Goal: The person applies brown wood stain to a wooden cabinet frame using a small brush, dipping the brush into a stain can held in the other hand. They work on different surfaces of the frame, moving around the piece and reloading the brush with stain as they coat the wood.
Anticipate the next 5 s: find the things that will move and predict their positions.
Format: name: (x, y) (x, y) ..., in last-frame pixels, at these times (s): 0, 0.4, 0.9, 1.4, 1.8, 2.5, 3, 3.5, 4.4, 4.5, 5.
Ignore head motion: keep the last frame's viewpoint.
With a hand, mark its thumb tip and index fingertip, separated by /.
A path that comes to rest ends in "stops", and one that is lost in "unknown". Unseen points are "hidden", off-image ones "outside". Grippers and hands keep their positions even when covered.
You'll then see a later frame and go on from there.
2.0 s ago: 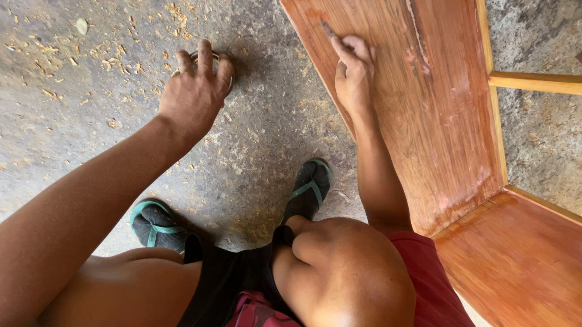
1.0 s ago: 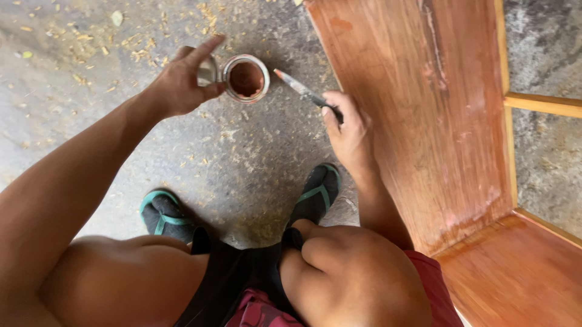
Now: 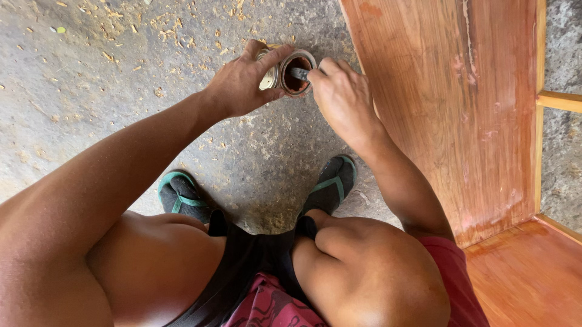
small yellow-labelled can of wood stain: (296, 74) (298, 75) (287, 69) (276, 68) (263, 68) (263, 70) (243, 52) (235, 49) stops
round metal can lid: (268, 72) (271, 73) (255, 70) (274, 66) (260, 66) (261, 69) (241, 51) (233, 48) stops
knife with a dark handle: (309, 76) (315, 78) (336, 99) (370, 46) (369, 17) (367, 8) (342, 27) (317, 34) (316, 32) (318, 35) (374, 28)
left hand: (282, 99)/(287, 47) (284, 101)/(290, 51) (271, 95)/(278, 44) (270, 96)/(305, 71) (245, 85)/(292, 71) (247, 85)/(293, 71) (226, 72)/(269, 51) (217, 70)/(263, 42) (221, 72)/(262, 44) stops
right hand: (321, 84)/(314, 77) (328, 86)/(326, 84) (348, 112)/(347, 101) (365, 64)/(369, 47) (367, 32)/(379, 4) (359, 27)/(369, 5) (333, 38)/(343, 19) (304, 33)/(323, 14) (308, 34)/(324, 13) (307, 44)/(322, 23) (376, 28)/(381, 5)

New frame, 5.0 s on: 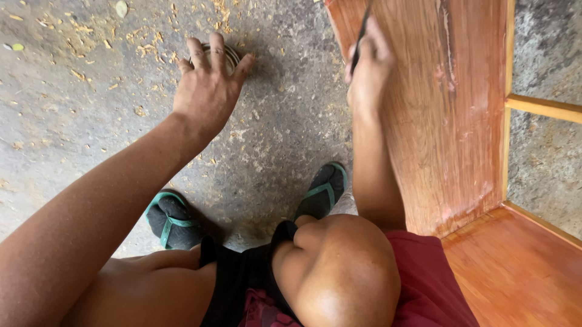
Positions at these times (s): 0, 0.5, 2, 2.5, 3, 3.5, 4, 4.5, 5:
small yellow-labelled can of wood stain: (221, 63) (221, 62) (220, 61) (220, 61) (219, 60) (194, 35) (196, 35) (197, 36) (195, 43)
round metal can lid: (218, 63) (218, 62) (217, 61) (218, 61) (215, 60) (176, 26) (187, 18) (192, 16) (188, 34)
knife with a dark handle: (360, 38) (340, 30) outside (346, 32) (357, 30) (410, 119) (468, 291) outside (378, 326)
left hand: (207, 88)/(249, 56) (211, 88)/(249, 56) (204, 88)/(247, 55) (207, 88)/(248, 54) (197, 84)/(246, 51) (181, 58)/outside (201, 49)/outside (212, 52)/outside (194, 63)/(220, 9)
right hand: (363, 39)/(366, 15) (346, 32)/(352, 9) outside (348, 51)/(350, 28) (360, 52)/(359, 33) (414, 139)/(416, 128) (467, 316)/(474, 303) outside outside

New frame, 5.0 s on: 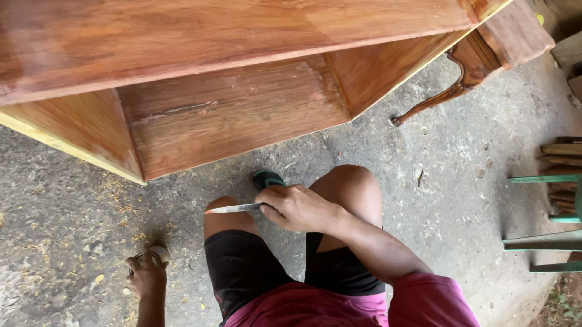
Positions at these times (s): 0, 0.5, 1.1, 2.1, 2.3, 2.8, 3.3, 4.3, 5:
small yellow-labelled can of wood stain: (157, 256) (155, 256) (143, 264) (253, 216) (248, 216) (246, 218) (247, 217) (253, 212) (263, 215)
round metal can lid: (151, 259) (148, 259) (130, 268) (250, 218) (244, 218) (242, 219) (243, 219) (252, 214) (262, 215)
knife with a dark handle: (251, 207) (271, 251) (280, 199) (251, 172) (254, 166) (253, 168) (245, 177) (266, 158) (257, 161)
left hand: (169, 260)/(142, 238) (168, 258)/(143, 234) (149, 257)/(107, 252) (263, 223)/(245, 202) (255, 223)/(238, 204) (249, 225)/(233, 209) (251, 228)/(237, 213) (264, 217)/(243, 194) (388, 272)/(391, 255)
right hand: (263, 211)/(262, 202) (284, 257)/(280, 246) (288, 206)/(284, 199) (254, 176)/(252, 170) (257, 169)/(253, 163) (255, 170)/(251, 164) (250, 181)/(244, 177) (270, 164)/(267, 162) (262, 165)/(260, 164)

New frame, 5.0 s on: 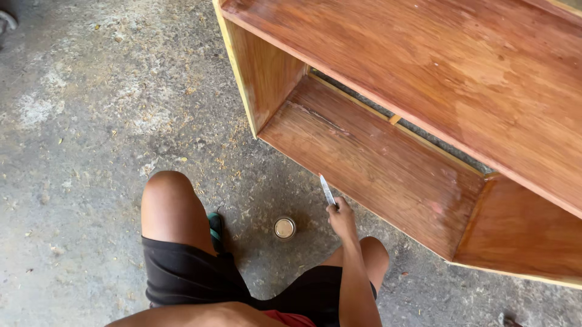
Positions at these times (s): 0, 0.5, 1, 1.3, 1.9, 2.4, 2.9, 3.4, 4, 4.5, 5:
small yellow-labelled can of wood stain: (285, 229) (285, 229) (285, 229) (285, 229) (284, 236) (280, 234) (262, 242) (245, 211) (260, 218) (257, 230) (190, 285)
round metal can lid: (285, 228) (285, 228) (285, 228) (285, 228) (282, 230) (281, 232) (261, 238) (241, 208) (256, 215) (254, 223) (181, 276)
knife with a dark handle: (330, 198) (339, 197) (346, 194) (338, 191) (340, 200) (309, 191) (283, 185) (298, 188) (302, 188) (297, 233) (284, 287)
left hand: outside outside outside outside (290, 252)/(306, 219) (285, 248)/(295, 218) (259, 251)/(274, 224) (239, 225)/(253, 194) (250, 230)/(270, 201) (251, 240)/(262, 209) (187, 286)/(188, 241)
right hand: (330, 204)/(330, 202) (337, 201)/(338, 198) (340, 201)/(342, 199) (336, 201)/(337, 198) (336, 203)/(338, 201) (306, 195)/(308, 195) (282, 193)/(284, 190) (296, 197)/(298, 194) (300, 193)/(303, 190) (295, 241)/(293, 245) (288, 282)/(285, 284)

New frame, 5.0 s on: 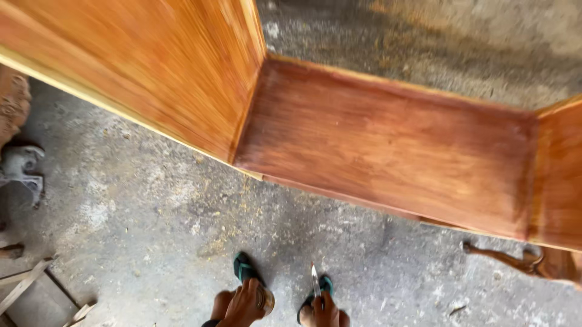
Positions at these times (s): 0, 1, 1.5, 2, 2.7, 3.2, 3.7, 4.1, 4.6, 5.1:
small yellow-labelled can of wood stain: (265, 301) (191, 212) (79, 127) outside outside outside outside outside outside outside
round metal can lid: (260, 300) (154, 220) (38, 123) outside outside outside outside outside outside outside
knife with a dark handle: (316, 284) (213, 200) (95, 103) (122, 21) outside outside outside outside outside outside
left hand: (264, 303)/(255, 278) (189, 215)/(163, 182) (86, 142)/(51, 99) (52, 1)/outside outside outside outside outside outside outside
right hand: (318, 281)/(317, 282) (202, 211)/(210, 200) (75, 122)/(93, 112) (98, 20)/(127, 34) outside outside outside outside outside outside

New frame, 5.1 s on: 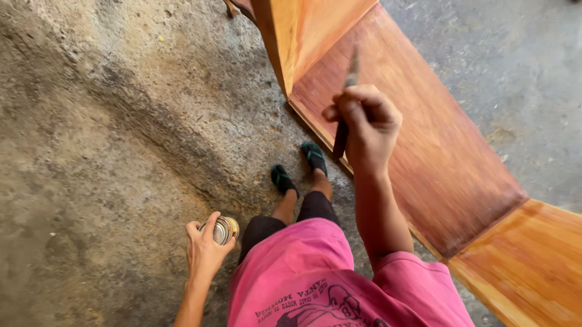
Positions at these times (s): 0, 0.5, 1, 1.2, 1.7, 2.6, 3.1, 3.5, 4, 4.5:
small yellow-labelled can of wood stain: (225, 230) (234, 227) (232, 231) (233, 231) (231, 230) (232, 224) (240, 217) (238, 219) stops
round metal can lid: (217, 231) (225, 230) (223, 235) (223, 235) (221, 234) (224, 227) (230, 222) (229, 224) stops
knife with a dark handle: (346, 102) (342, 108) (342, 120) (335, 120) (324, 105) (327, 121) (325, 128) (327, 125) (319, 134) (317, 134)
left hand: (233, 239)/(216, 211) (238, 239)/(222, 211) (236, 244)/(219, 217) (237, 244)/(220, 217) (235, 242)/(218, 215) (236, 237)/(221, 210) (244, 232)/(228, 203) stops
right hand: (348, 101)/(357, 80) (323, 95)/(325, 78) (301, 86)/(315, 82) (300, 84)/(320, 87) (291, 78)/(312, 80) (289, 81)/(311, 85) (282, 89)/(302, 84) (286, 84)/(304, 84) (297, 100)/(293, 99) (293, 97)/(296, 96)

